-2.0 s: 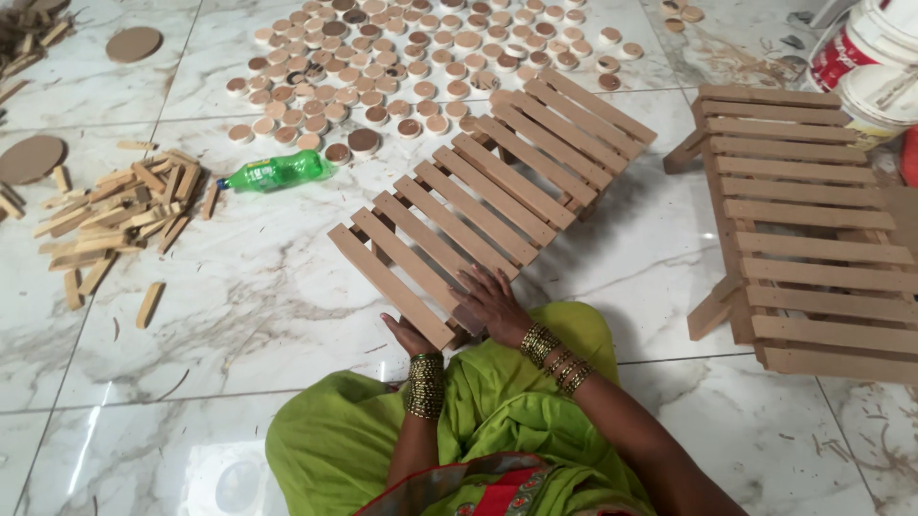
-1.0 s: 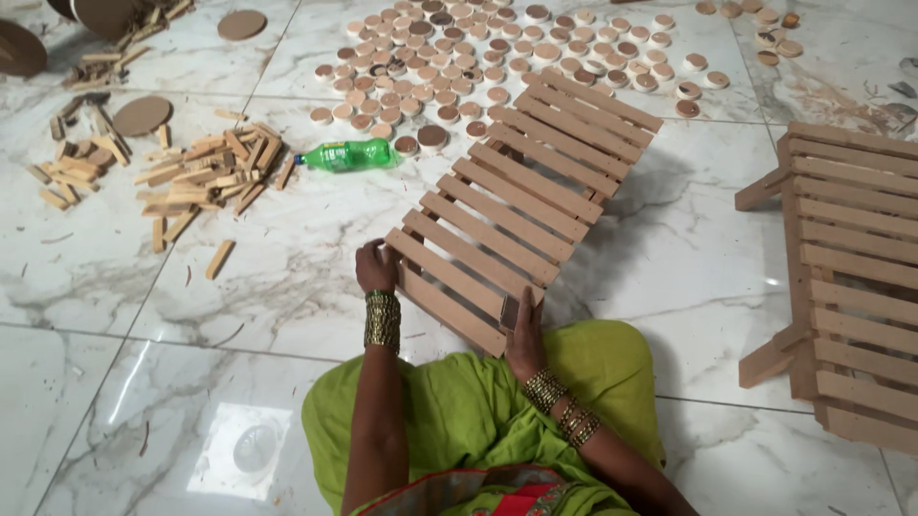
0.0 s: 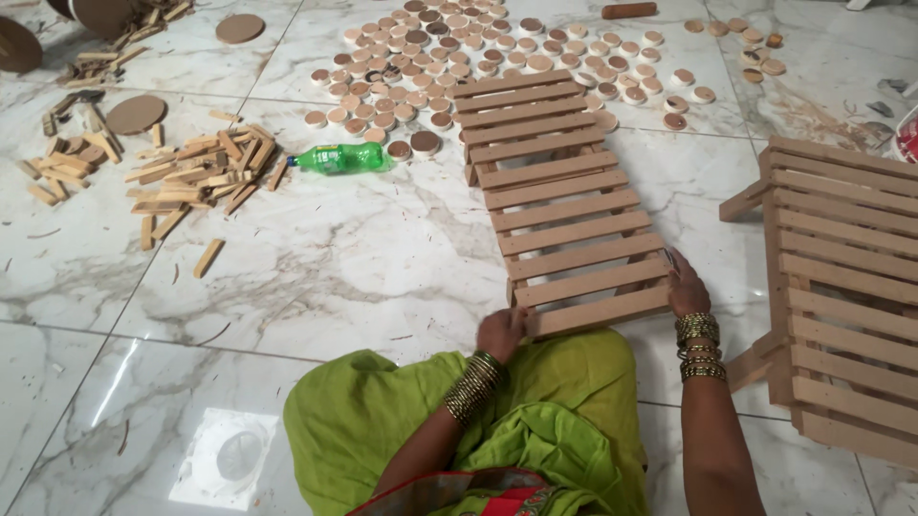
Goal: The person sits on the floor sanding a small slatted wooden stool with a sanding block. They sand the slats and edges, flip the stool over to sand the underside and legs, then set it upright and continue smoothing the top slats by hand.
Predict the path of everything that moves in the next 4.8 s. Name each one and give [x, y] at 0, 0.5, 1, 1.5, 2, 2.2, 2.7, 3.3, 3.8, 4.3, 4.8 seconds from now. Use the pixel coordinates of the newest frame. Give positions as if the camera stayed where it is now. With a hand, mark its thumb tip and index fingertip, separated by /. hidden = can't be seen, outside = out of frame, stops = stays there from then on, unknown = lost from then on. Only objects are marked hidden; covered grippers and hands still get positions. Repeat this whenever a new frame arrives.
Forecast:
small slatted wooden stool: [556, 198] [559, 199] [505, 219] [457, 219] [470, 193] [473, 193] [470, 191] [472, 202] [476, 212] stops
brown sandpaper block: [671, 262] [675, 261] [655, 236] [610, 203] [568, 241] [568, 239] [568, 238] [583, 234] [655, 256] hidden hidden
left hand: [528, 297]/[529, 315] [498, 212]/[522, 224] [462, 277]/[491, 272] [437, 282]/[465, 271] [469, 250]/[486, 251] [364, 233]/[362, 230] [345, 208]/[350, 209] [355, 238]/[359, 239] [320, 270]/[297, 286] [320, 260]/[313, 257] [327, 258]/[315, 250]
right hand: [662, 257]/[668, 228] [669, 254]/[675, 234] [647, 234]/[649, 207] [600, 200]/[606, 170] [572, 242]/[571, 204] [575, 243]/[572, 206] [571, 241]/[571, 204] [583, 229]/[576, 193] [652, 225]/[682, 208] [617, 272]/[628, 266] [488, 276]/[490, 282]

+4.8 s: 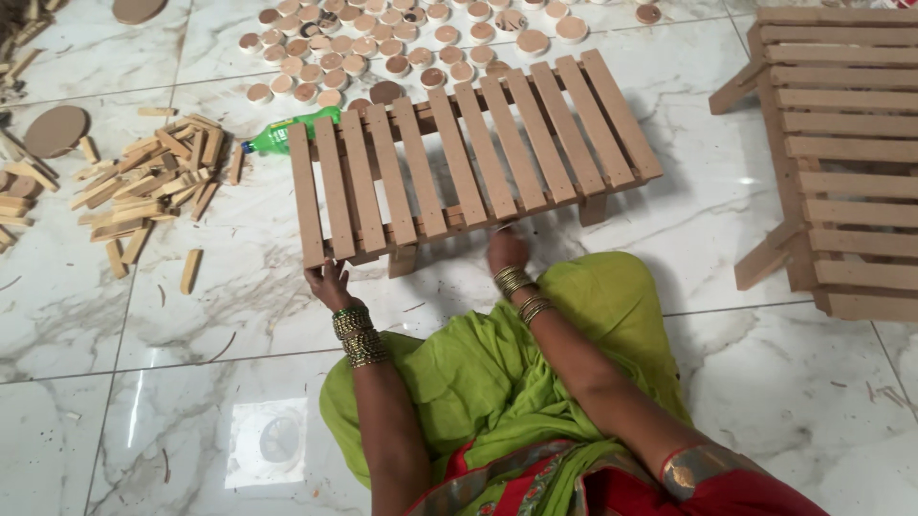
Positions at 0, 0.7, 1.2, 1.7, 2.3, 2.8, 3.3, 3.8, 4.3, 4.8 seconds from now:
brown sandpaper block: hidden [415, 248] [330, 279] [383, 255] [387, 280] [384, 263] [380, 274] [426, 264] [578, 230] [619, 230]
left hand: [320, 242]/[304, 236] [421, 247]/[414, 233] [314, 267]/[306, 278] [390, 241]/[376, 245] [395, 258]/[380, 278] [392, 238]/[383, 240] [390, 248]/[393, 264] [435, 240]/[425, 244] [525, 222]/[508, 200] [486, 180]/[465, 144]
right hand: [491, 223]/[494, 229] [424, 288]/[427, 264] [540, 165]/[535, 159] [596, 167]/[585, 158] [595, 172]/[585, 162] [588, 178]/[584, 160] [588, 179]/[583, 160] [582, 174]/[573, 162] [584, 190]/[567, 195] [610, 197]/[607, 208]

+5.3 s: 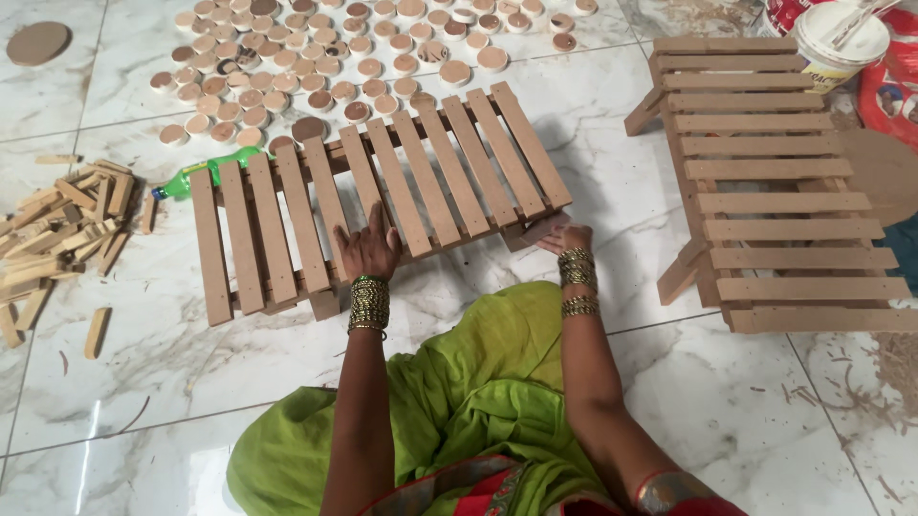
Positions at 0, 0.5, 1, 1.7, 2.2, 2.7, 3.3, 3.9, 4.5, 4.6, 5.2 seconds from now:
small slatted wooden stool: [373, 201] [373, 202] [370, 208] [366, 220] stops
brown sandpaper block: [546, 229] [547, 226] [580, 231] [535, 150] [566, 249] [578, 230] [485, 239] [470, 265] [501, 176] [500, 193] [435, 232]
left hand: [396, 219]/[375, 185] [398, 217]/[375, 182] [396, 231]/[372, 197] [381, 254]/[362, 218] [376, 245]/[358, 214] [207, 300]/[150, 302] [211, 290]/[128, 312] [213, 289]/[122, 311] [212, 290]/[132, 312] [206, 295]/[157, 313] [224, 282]/[210, 292]
right hand: [557, 210]/[549, 209] [544, 205]/[548, 211] [579, 225]/[580, 218] [529, 136]/[521, 141] [556, 239]/[555, 242] [584, 202]/[583, 201] [489, 234]/[474, 223] [484, 264]/[460, 257] [499, 168]/[490, 160] [501, 188]/[488, 181] [439, 224]/[418, 220]

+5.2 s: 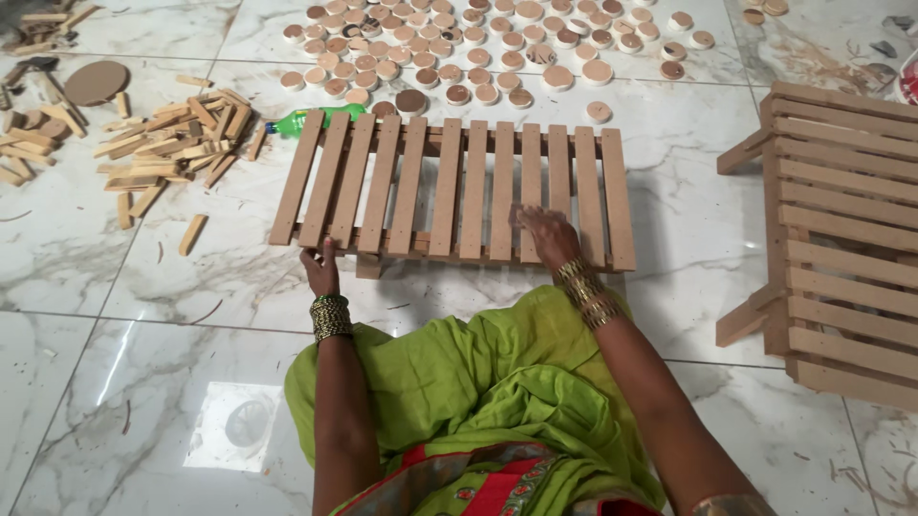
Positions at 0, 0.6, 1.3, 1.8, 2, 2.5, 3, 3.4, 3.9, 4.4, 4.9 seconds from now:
brown sandpaper block: [519, 216] [466, 242] [462, 260] [433, 249] [424, 262] [395, 264] [387, 220] [422, 238] [446, 274] [415, 266] [349, 261]
left hand: [326, 213]/[308, 221] [350, 230]/[316, 244] [342, 236]/[321, 254] [342, 238]/[320, 254] [340, 238]/[317, 254] [326, 240]/[318, 257] [326, 241]/[317, 256] [332, 240]/[319, 251] [365, 258]/[312, 265] [396, 259]/[401, 248] [373, 266]/[366, 232]
right hand: [525, 210]/[506, 202] [479, 230]/[445, 225] [482, 251]/[445, 246] [447, 242]/[415, 228] [444, 255]/[405, 246] [399, 255]/[374, 246] [391, 217]/[365, 200] [445, 235]/[401, 220] [462, 274]/[436, 263] [452, 283]/[441, 271] [538, 228]/[532, 207]

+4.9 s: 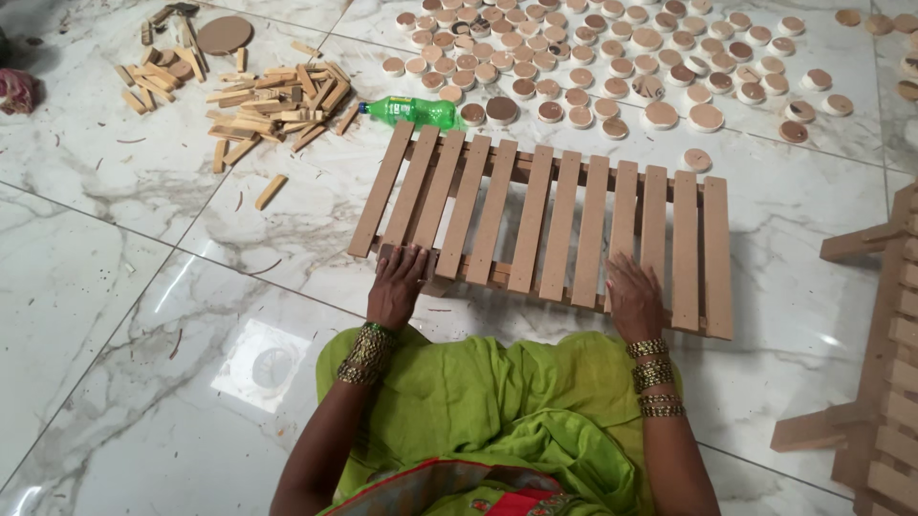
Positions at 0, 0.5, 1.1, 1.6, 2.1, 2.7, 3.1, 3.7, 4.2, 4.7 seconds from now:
brown sandpaper block: [407, 261] [407, 191] [376, 247] [395, 163] [422, 125] [419, 147] [426, 189] [453, 257] [466, 242] [489, 166]
left hand: [428, 272]/[430, 237] [446, 197]/[431, 160] [412, 270]/[399, 223] [437, 176]/[416, 130] [470, 135]/[436, 97] [469, 155]/[431, 119] [471, 200]/[441, 164] [506, 263]/[471, 223] [498, 250]/[481, 213] [530, 188]/[516, 142]
right hand: [605, 275]/[604, 252] [605, 275]/[605, 255] [603, 276]/[604, 253] [601, 283]/[605, 254] [600, 292]/[607, 261] [600, 287]/[605, 260] [594, 279]/[602, 250] [580, 279]/[595, 244] [579, 265]/[631, 222] [583, 238]/[623, 204]

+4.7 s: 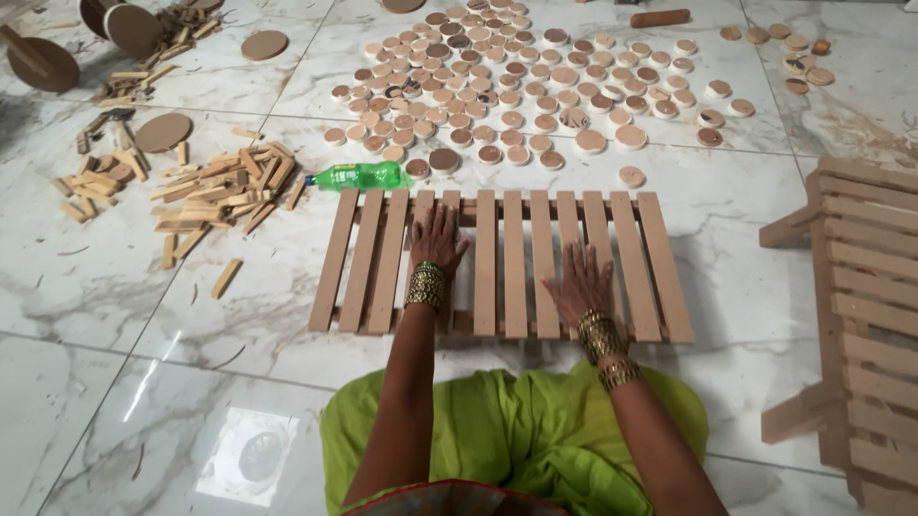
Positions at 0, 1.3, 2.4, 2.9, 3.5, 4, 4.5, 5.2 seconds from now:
small slatted wooden stool: [499, 264] [498, 261] [490, 268] [495, 264] [494, 264] [490, 273] [482, 277] [494, 264]
brown sandpaper block: [435, 218] [444, 298] [505, 198] [503, 243] [546, 303] [550, 218] [553, 197] [549, 282]
left hand: [477, 232]/[456, 192] [476, 302]/[462, 266] [548, 204]/[527, 167] [550, 261]/[534, 218] [584, 336]/[589, 291] [586, 232]/[579, 195] [584, 179]/[559, 161] [590, 292]/[578, 247]
right hand: [535, 271]/[567, 232] [567, 279]/[590, 240] [606, 288]/[633, 253] [604, 284]/[630, 248] [604, 282]/[630, 248] [605, 293]/[631, 260] [606, 301]/[631, 267] [603, 280]/[628, 244]

